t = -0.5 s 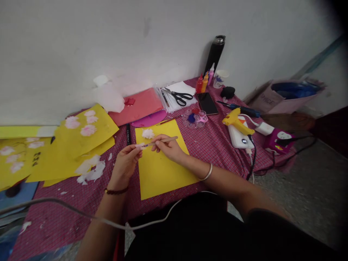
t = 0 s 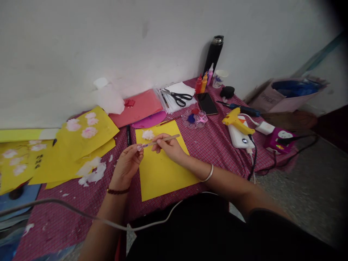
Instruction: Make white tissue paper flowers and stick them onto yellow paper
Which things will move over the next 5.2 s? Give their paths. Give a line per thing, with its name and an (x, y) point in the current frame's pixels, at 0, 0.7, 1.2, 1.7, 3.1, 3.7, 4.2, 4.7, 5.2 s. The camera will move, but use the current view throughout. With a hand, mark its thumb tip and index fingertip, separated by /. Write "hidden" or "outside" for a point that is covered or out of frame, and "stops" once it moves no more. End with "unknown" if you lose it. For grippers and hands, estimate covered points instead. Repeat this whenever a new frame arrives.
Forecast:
thin wooden stick tool: (163, 140) (157, 127) (157, 143) (155, 142) (156, 144) (156, 142) (160, 140) (164, 134) (161, 136)
small white tissue piece: (140, 147) (143, 131) (147, 138) hidden hidden hidden hidden hidden hidden
small white tissue piece: hidden hidden (121, 160) (121, 160) (121, 160) (121, 160) (121, 160) (132, 153) (144, 145)
left hand: (140, 147)/(139, 145) (135, 131)/(139, 126) (153, 159)/(155, 160) (153, 161)/(155, 162) (156, 161)/(155, 160) (155, 163)/(155, 161) (112, 173)/(115, 173) unknown
right hand: (155, 141)/(154, 142) (151, 124)/(147, 127) (152, 145)/(147, 143) (151, 148)/(147, 145) (150, 146)/(146, 143) (151, 144)/(147, 142) (155, 143)/(152, 145) (159, 136)/(157, 136) (153, 138)/(150, 140)

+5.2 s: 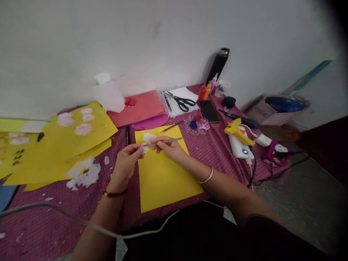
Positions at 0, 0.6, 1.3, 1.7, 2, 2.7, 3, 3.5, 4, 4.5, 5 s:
thin wooden stick tool: (165, 141) (167, 133) (168, 135) (161, 144) (160, 146) (168, 139) (164, 140) (168, 137) (161, 148) (163, 145) (174, 133)
small white tissue piece: (145, 148) (146, 135) (155, 141) (151, 142) hidden hidden hidden hidden hidden hidden hidden
small white tissue piece: (115, 176) (115, 176) (115, 176) (115, 176) (115, 176) (115, 176) (115, 176) (117, 160) (141, 151) (142, 150) (160, 136)
left hand: (146, 149)/(144, 147) (144, 133)/(145, 135) (152, 141)/(151, 142) (152, 161)/(153, 156) (151, 161)/(154, 153) (134, 160)/(136, 156) (113, 176)/(112, 173) (120, 161)/(115, 162) (143, 151)/(140, 150) (143, 145)/(143, 145) (160, 137)/(160, 136)
right hand: (158, 142)/(153, 143) (163, 132)/(160, 132) (162, 133)/(162, 136) (159, 145)/(154, 145) (156, 152)/(150, 150) (163, 139)/(162, 141) (158, 142)/(157, 143) (163, 135)/(164, 138) (155, 150)/(150, 151) (156, 145)/(152, 145) (171, 127)/(168, 127)

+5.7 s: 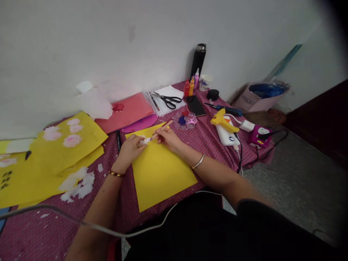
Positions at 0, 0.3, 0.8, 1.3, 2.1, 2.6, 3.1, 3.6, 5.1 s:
yellow paper sheet with a white tissue flower: (159, 167) (159, 167) (159, 167) (159, 167) (159, 167) (159, 167) (159, 167) (159, 167) (158, 174)
thin wooden stick tool: (160, 130) (158, 134) (154, 141) (152, 148) (156, 142) (157, 140) (155, 140) (157, 141) (180, 154)
left hand: (144, 144)/(145, 140) (141, 141)/(143, 141) (142, 140)/(142, 142) (133, 137)/(136, 140) (134, 141)/(135, 138) (139, 145)/(140, 145) (139, 144)/(139, 145) (143, 148)/(145, 148) (161, 195)/(166, 183)
right hand: (155, 130)/(155, 133) (151, 137)/(149, 138) (149, 143)/(145, 144) (149, 156)/(144, 152) (155, 140)/(151, 142) (153, 140)/(149, 142) (154, 140)/(150, 142) (153, 142)/(149, 143) (175, 154)/(171, 153)

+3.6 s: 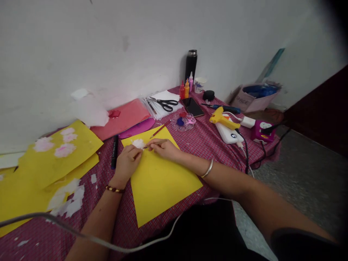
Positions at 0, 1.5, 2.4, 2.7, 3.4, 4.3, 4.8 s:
yellow paper sheet with a white tissue flower: (160, 175) (158, 173) (174, 216) stops
thin wooden stick tool: (155, 144) (180, 154) (155, 163) (155, 158) (156, 163) (159, 160) (160, 159)
left hand: (141, 153)/(143, 153) (162, 205)/(167, 190) (178, 227)/(180, 208) (177, 227)/(180, 209) (177, 225)/(179, 209) (95, 232)/(99, 222) (65, 217)/(75, 205)
right hand: (151, 145)/(146, 147) (174, 155)/(170, 155) (149, 169)/(147, 176) (149, 162)/(147, 169) (148, 170)/(147, 175) (152, 164)/(152, 168) (151, 165)/(152, 169)

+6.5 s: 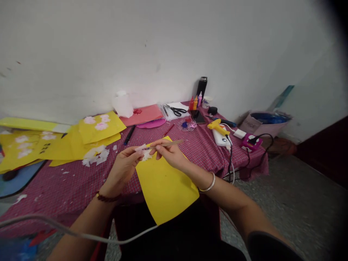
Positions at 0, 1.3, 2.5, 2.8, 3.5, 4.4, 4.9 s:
yellow paper sheet with a white tissue flower: (165, 180) (165, 180) (165, 180) (165, 180) (165, 180) (153, 165) (148, 163)
thin wooden stick tool: (165, 144) (166, 146) (159, 155) (156, 161) (172, 143) hidden hidden
small white tissue piece: (140, 149) (150, 154) (148, 154) (148, 155) hidden hidden hidden
left hand: (142, 151)/(142, 149) (148, 157)/(147, 154) (148, 155)/(146, 157) (147, 152)/(144, 158) (137, 152)/(136, 153) (125, 132)/(127, 134) (126, 130)/(134, 132)
right hand: (156, 146)/(151, 147) (163, 144)/(160, 147) (155, 157)/(151, 159) (152, 163)/(148, 162) (166, 141)/(164, 144) (167, 127)/(168, 129) (164, 132)/(166, 134)

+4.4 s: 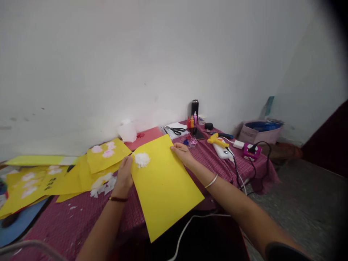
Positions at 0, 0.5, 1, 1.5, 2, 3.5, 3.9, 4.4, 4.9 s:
yellow paper sheet with a white tissue flower: (163, 185) (158, 184) (160, 185) (165, 192) (164, 188) (168, 193) stops
left hand: (133, 156)/(135, 158) (134, 154)/(141, 155) (143, 163)/(143, 161) (146, 163)/(147, 163) (149, 168)/(147, 164) (141, 159)/(141, 160) (147, 179)/(144, 179) (144, 173)/(140, 175) (118, 165)/(117, 167)

